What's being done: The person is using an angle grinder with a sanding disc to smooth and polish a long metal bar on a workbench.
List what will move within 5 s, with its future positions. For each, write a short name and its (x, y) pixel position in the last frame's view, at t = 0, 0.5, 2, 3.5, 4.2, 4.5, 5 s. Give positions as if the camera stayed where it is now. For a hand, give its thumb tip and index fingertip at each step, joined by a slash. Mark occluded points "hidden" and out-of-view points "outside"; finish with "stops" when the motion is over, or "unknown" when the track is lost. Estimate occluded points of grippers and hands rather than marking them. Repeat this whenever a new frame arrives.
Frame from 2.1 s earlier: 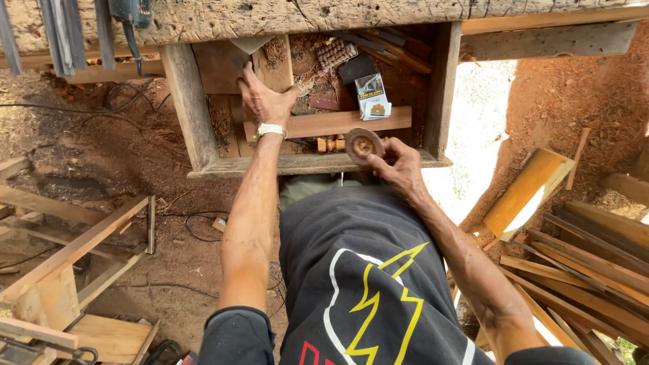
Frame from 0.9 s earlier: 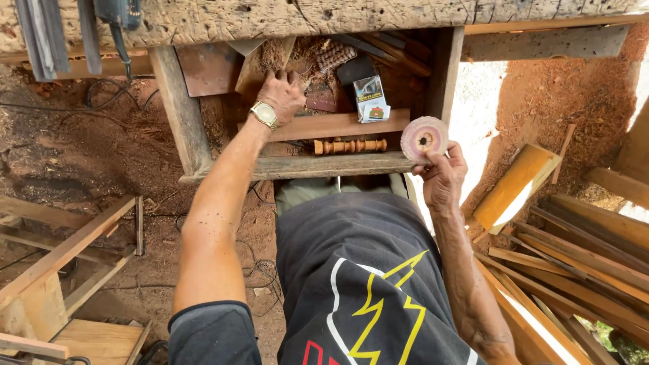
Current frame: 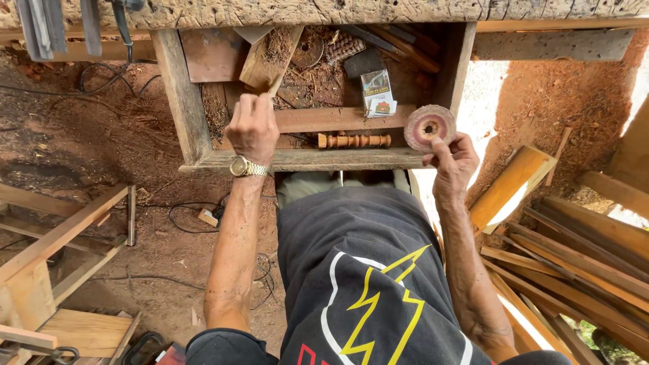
pink sanding disc: (430, 129) (438, 150) (419, 133) outside outside outside outside
grey sanding disc with red centre and white back: (285, 84) (261, 89) (261, 89) hidden hidden hidden hidden
wooden drawer: (312, 101) (312, 101) (299, 83) hidden hidden hidden hidden
left hand: (267, 95)/(262, 93) (285, 162)/(272, 166) (191, 140)/(230, 132) outside outside (90, 1)/outside outside
right hand: (438, 138)/(442, 137) (445, 158)/(444, 155) (443, 131)/(437, 121) outside outside outside outside

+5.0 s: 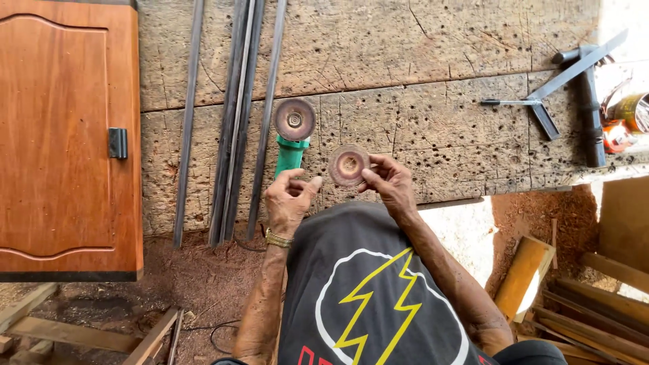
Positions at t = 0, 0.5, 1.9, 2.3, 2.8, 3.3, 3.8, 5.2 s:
pink sanding disc: (349, 165) (340, 163) (373, 139) (373, 142) (373, 144) stops
green angle grinder: (290, 157) (290, 157) (291, 151) (333, 171) (369, 200) (373, 306) (397, 286) (410, 239)
worn dark brown sanding disc: (295, 120) (295, 120) (294, 108) (333, 93) (376, 129) (408, 186) (446, 255) hidden
left hand: (318, 182)/(308, 175) (332, 169)/(326, 159) (305, 167)/(283, 156) (339, 200)/(343, 162) (372, 191)/(340, 116) (435, 297)/(472, 259) (506, 341)/(518, 228) (437, 218)/(523, 201)
right hand: (366, 170)/(364, 157) (360, 173)/(364, 159) (365, 147)/(375, 132) (378, 113)/(339, 115) (406, 136)/(355, 150) (378, 102)/(334, 125) (391, 115)/(365, 137) (417, 172)/(412, 197)

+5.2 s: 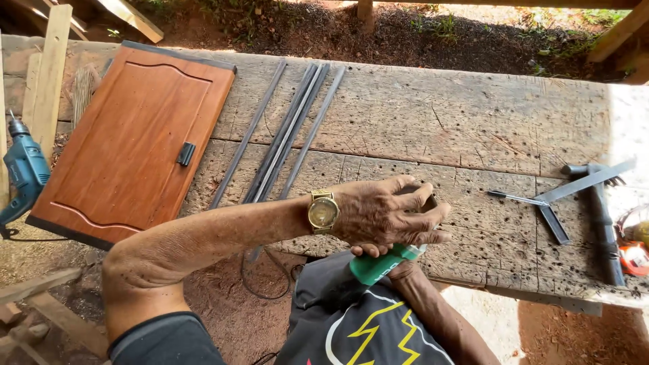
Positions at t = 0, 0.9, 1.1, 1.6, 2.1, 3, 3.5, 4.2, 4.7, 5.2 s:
green angle grinder: (377, 265) (354, 232) (335, 225) (330, 227) (324, 229) (320, 229) stops
worn dark brown sanding disc: hidden (374, 188) (343, 189) (343, 195) (341, 194) (333, 194) (334, 198) (336, 203) stops
small metal lock nut: hidden (376, 187) (344, 188) (344, 195) (338, 194) (331, 196) (332, 198) (333, 202) (373, 207) (411, 212)
left hand: (397, 247)/(452, 236) (377, 191)/(383, 174) (345, 186)/(342, 178) (340, 195)/(330, 195) (334, 198)/(333, 196) (329, 197)/(330, 191) (331, 197)/(331, 192) (332, 204)/(331, 197) (333, 205)/(332, 199) (336, 206)/(321, 190)
right hand: (404, 229)/(396, 247) (375, 199)/(358, 204) (353, 198)/(342, 197) (358, 211)/(364, 206) (340, 201)/(345, 190) (339, 200)/(338, 192) (339, 200)/(337, 189) (334, 211)/(336, 198) (330, 210)/(335, 197) (408, 210)/(409, 206)

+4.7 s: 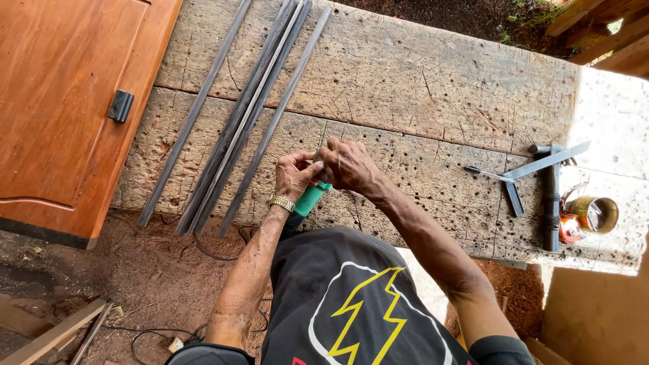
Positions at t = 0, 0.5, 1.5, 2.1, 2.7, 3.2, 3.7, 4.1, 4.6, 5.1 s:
pink sanding disc: (366, 171) (366, 171) (366, 171) (366, 171) (357, 175) (356, 174) (359, 175) (361, 179) (387, 184) (334, 161)
green angle grinder: (308, 199) (310, 197) (325, 184) stops
worn dark brown sanding disc: (332, 162) (333, 163) (322, 152) (299, 135) (279, 129) (282, 137) (287, 140) stops
small metal lock nut: (369, 169) (403, 173) (411, 182) stops
left hand: (322, 164)/(320, 157) (329, 166)/(308, 146) (342, 158)/(341, 150) (308, 127)/(303, 127) (289, 125)/(285, 127) (294, 149)/(292, 134) (339, 195)/(339, 192) (358, 203)/(354, 183) (359, 194)/(346, 175) (321, 148)/(313, 146)
right hand: (320, 170)/(326, 155) (397, 170)/(399, 166) (346, 160)/(346, 146) (344, 160)/(346, 155) (359, 190)/(374, 160) (366, 183)/(371, 165) (371, 173)/(372, 169) (373, 178)/(376, 158) (394, 189)/(401, 190) (349, 159)/(355, 143)

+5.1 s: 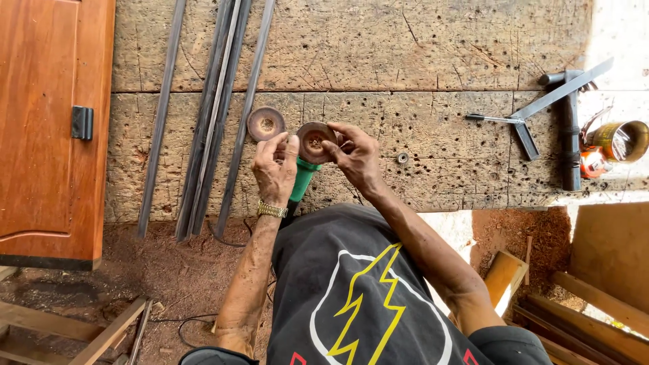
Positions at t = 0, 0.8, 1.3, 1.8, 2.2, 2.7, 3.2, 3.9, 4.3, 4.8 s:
pink sanding disc: (316, 142) (312, 145) (313, 145) (312, 149) (311, 145) (311, 145) (302, 147) stops
green angle grinder: (302, 179) (302, 179) (297, 188) (295, 189) (295, 184) (294, 185) (288, 187) stops
small metal lock nut: (402, 158) (402, 158) (402, 158) (400, 160) (399, 162) (353, 152) (303, 149) stops
left hand: (292, 137)/(285, 134) (302, 145)/(294, 141) (303, 143)/(299, 147) (301, 143)/(294, 147) (300, 143)/(294, 145) (302, 144)/(294, 145) (298, 146)/(291, 147) (302, 147)/(293, 149) (308, 146)/(297, 135) (309, 147)/(305, 125)
right hand: (326, 143)/(329, 124) (320, 144)/(327, 128) (312, 153)/(313, 144) (380, 139)/(374, 127) (393, 164)/(400, 151) (347, 158)/(357, 141) (308, 157)/(307, 141) (308, 152)/(312, 142) (309, 154)/(310, 142) (300, 197)/(309, 185)

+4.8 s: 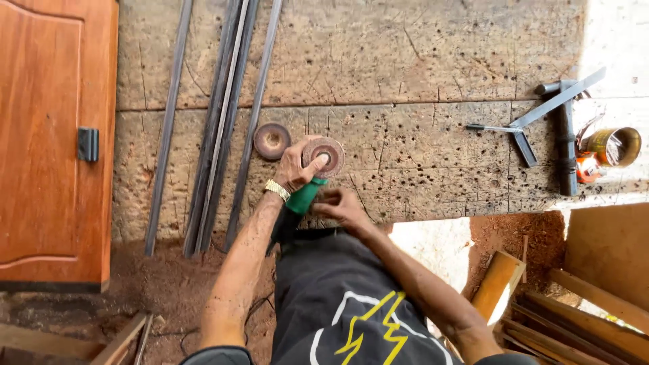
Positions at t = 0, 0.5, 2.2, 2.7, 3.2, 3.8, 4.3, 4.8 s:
pink sanding disc: (323, 157) (311, 168) hidden outside (411, 334) (372, 300) (356, 239) (376, 289)
green angle grinder: (301, 199) (315, 230) (429, 307) (477, 339) (457, 322) (417, 290) (390, 289) (405, 323)
small metal lock nut: (324, 158) (310, 170) hidden hidden hidden hidden hidden hidden
left hand: (326, 157)/(321, 135) (308, 167)/(312, 159) outside/(447, 356) outside/(439, 354) (396, 333)/(444, 299) (379, 329)/(406, 304) (497, 344)/(467, 306) (400, 250)/(381, 241)
right hand: (316, 206)/(322, 194) (316, 228)/(313, 205) (406, 285)/(355, 303) unknown

